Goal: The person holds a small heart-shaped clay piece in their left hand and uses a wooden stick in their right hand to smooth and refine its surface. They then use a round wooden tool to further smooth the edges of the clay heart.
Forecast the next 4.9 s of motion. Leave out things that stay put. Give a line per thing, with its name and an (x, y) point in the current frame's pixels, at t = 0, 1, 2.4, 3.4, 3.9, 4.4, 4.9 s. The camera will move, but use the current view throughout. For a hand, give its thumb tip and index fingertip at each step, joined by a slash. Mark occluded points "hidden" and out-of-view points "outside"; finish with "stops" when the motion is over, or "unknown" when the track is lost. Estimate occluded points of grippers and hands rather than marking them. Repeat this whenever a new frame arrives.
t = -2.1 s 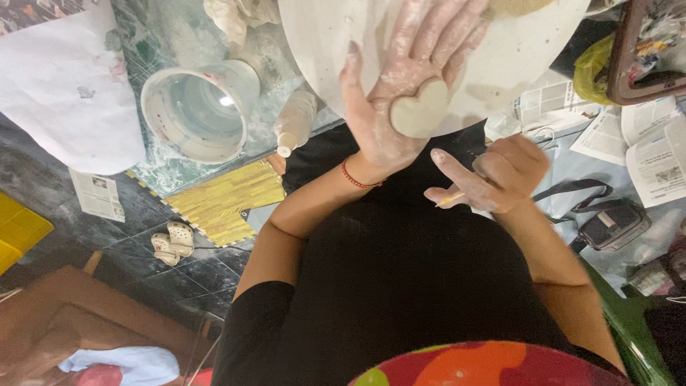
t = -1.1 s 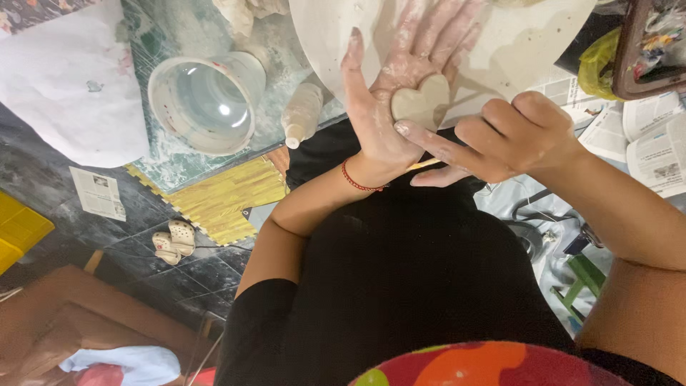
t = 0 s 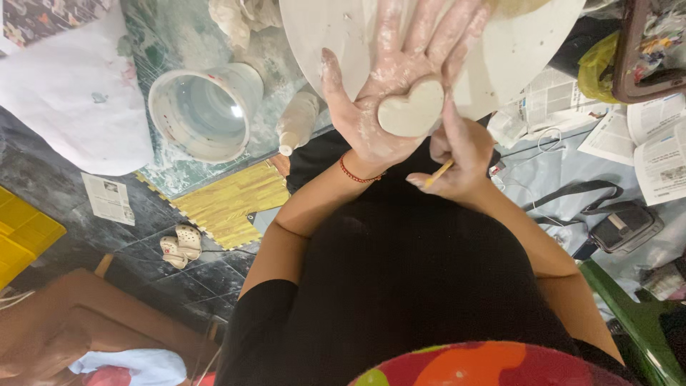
heart-shaped clay piece: (412, 110) (412, 111) (430, 128) (432, 124) stops
thin wooden sculpting stick: (439, 173) (442, 156) (510, 116) (466, 136) (462, 141) (456, 153) (462, 150)
left hand: (314, 51)/outside (329, 97)/(402, 13) (376, 178)/(482, 42) (396, 165)/(460, 38) (385, 192)/(467, 51) (409, 159)/(474, 46) (403, 152)/(476, 40)
right hand: (402, 175)/(448, 93) (397, 184)/(424, 98) (512, 137)/(526, 118) (485, 141)/(493, 135) (475, 147)/(480, 143) (473, 159)/(481, 166) (480, 159)/(488, 163)

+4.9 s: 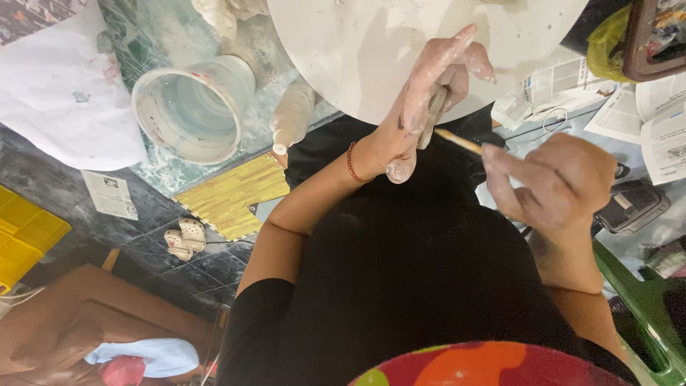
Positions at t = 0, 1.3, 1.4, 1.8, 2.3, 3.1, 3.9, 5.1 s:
heart-shaped clay piece: (432, 117) (434, 113) (434, 113) (432, 114) (435, 115) (434, 111) (433, 106) (423, 102)
thin wooden sculpting stick: (464, 144) (460, 141) (456, 140) (442, 159) (463, 121) (450, 146) (442, 155) (444, 140)
left hand: (399, 150)/(479, 22) (397, 147)/(484, 18) (397, 146)/(486, 14) (389, 150)/(482, 14) (378, 166)/(489, 18) (378, 167)/(485, 15) (374, 142)/(477, 9) (340, 48)/(441, 11)
right hand: (484, 153)/(492, 158) (483, 155)/(492, 162) (477, 154)/(488, 160) (460, 168)/(473, 180) (485, 131)/(492, 128) (470, 157)/(481, 160) (464, 163)/(474, 171) (462, 152)/(462, 152)

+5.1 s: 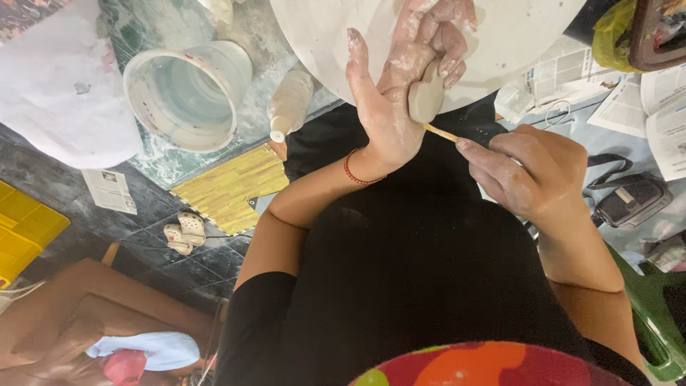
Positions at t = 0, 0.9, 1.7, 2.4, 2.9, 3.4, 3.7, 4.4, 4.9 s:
heart-shaped clay piece: (427, 95) (416, 137) (414, 155) (411, 148) stops
thin wooden sculpting stick: (447, 135) (508, 131) (471, 129) (472, 139) (466, 140) (460, 145) (460, 156) (461, 151) (451, 161)
left hand: (343, 40)/(445, 2) outside (388, 69)/(470, 102) (362, 29)/(514, 25) (354, 22)/(497, 17) (353, 23)/(498, 26) (351, 22)/(504, 24) (359, 26)/(521, 30) (354, 29)/(512, 22)
right hand: (466, 148)/(465, 146) (508, 129)/(520, 124) (476, 129)/(487, 116) (479, 133)/(493, 125) (479, 127)/(490, 123) (473, 131)/(486, 128) (473, 140)/(485, 135) (475, 137)/(487, 133) (470, 149)/(480, 141)

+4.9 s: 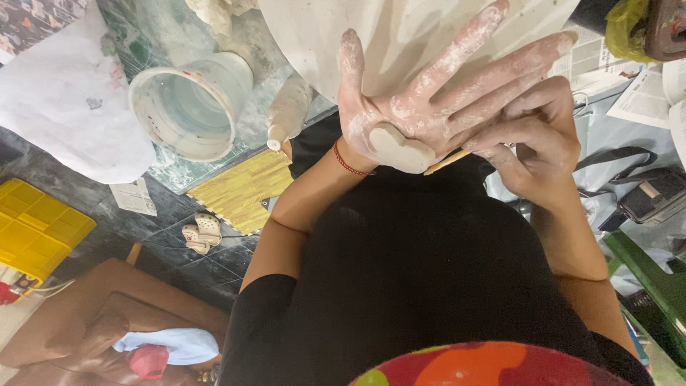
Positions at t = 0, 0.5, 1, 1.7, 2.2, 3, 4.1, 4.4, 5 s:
heart-shaped clay piece: (401, 150) (402, 153) (405, 151) (402, 149) (401, 150) (400, 155) (405, 161) (400, 158) (400, 125)
thin wooden sculpting stick: (450, 160) (458, 149) (458, 147) (457, 150) (452, 159) (454, 165) (462, 156) (448, 174) (522, 130)
left hand: (338, 32)/(502, 16) (341, 19)/(507, 11) (352, 32)/(507, 30) outside (341, 6)/outside (345, 41)/(509, 45) (347, 35)/(513, 42) (347, 39)/(517, 50) (329, 16)/outside
right hand: (470, 146)/(480, 138) (471, 138)/(486, 131) (480, 138)/(494, 134) (475, 142)/(491, 137) (469, 149)/(483, 142) (474, 153)/(485, 142) (482, 150)/(501, 142) (469, 161)/(482, 155) (546, 115)/(557, 113)

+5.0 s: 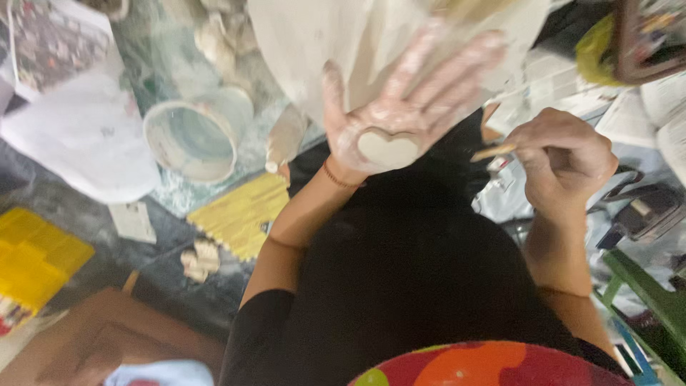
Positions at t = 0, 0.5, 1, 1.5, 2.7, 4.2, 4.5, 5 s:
heart-shaped clay piece: (388, 149) (395, 135) (393, 132) (394, 130) (406, 131) (397, 118) (399, 117) (402, 116)
thin wooden sculpting stick: (496, 151) (572, 29) (552, 22) (559, 28) (500, 166) (481, 141) (478, 140) (467, 146)
left hand: (322, 57)/(432, 29) (340, 73)/(424, 23) (341, 71)/(417, 25) (340, 70)/(418, 22) (336, 46)/(437, 8) (335, 66)/(420, 1) (336, 66)/(421, 3) (339, 75)/(420, 11)
right hand: (515, 138)/(524, 136) (578, 49)/(589, 42) (559, 43)/(565, 35) (568, 48)/(574, 41) (423, 167)/(478, 137) (471, 134)/(480, 124) (472, 134)/(478, 127) (455, 137)/(458, 126)

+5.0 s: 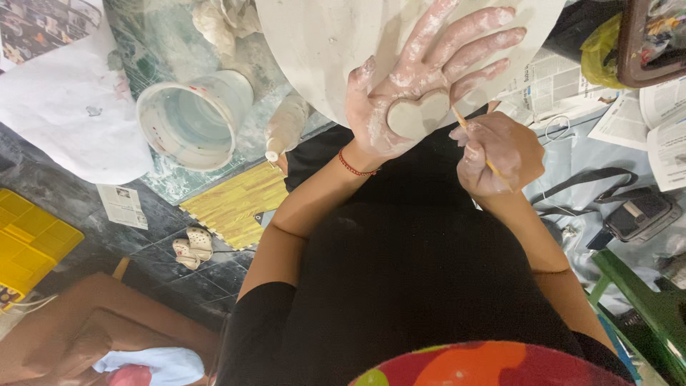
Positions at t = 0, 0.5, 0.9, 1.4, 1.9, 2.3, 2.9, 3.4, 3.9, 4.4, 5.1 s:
heart-shaped clay piece: (417, 115) (418, 115) (417, 113) (420, 113) (419, 113) (417, 112) (419, 112) (417, 112) (419, 115) (421, 114) (430, 109)
thin wooden sculpting stick: (481, 148) (471, 156) (457, 174) (489, 148) (477, 155) (455, 177) (473, 151) (508, 152) (472, 157) (443, 169) (473, 173)
left hand: (353, 68)/(444, 4) (352, 72)/(440, 12) (351, 67)/(440, 1) (351, 68)/(442, 7) (347, 72)/(441, 12) (348, 67)/(436, 10) (353, 70)/(446, 17) (354, 56)/outside (354, 69)/(444, 13) (355, 65)/(444, 1) (353, 20)/outside
right hand: (470, 138)/(473, 127) (458, 148)/(467, 138) (445, 165)/(449, 156) (487, 145)/(489, 129) (469, 148)/(473, 137) (442, 165)/(450, 165) (466, 144)/(470, 135) (497, 142)/(494, 129) (459, 148)/(464, 137) (440, 160)/(440, 159) (456, 156)/(458, 151)

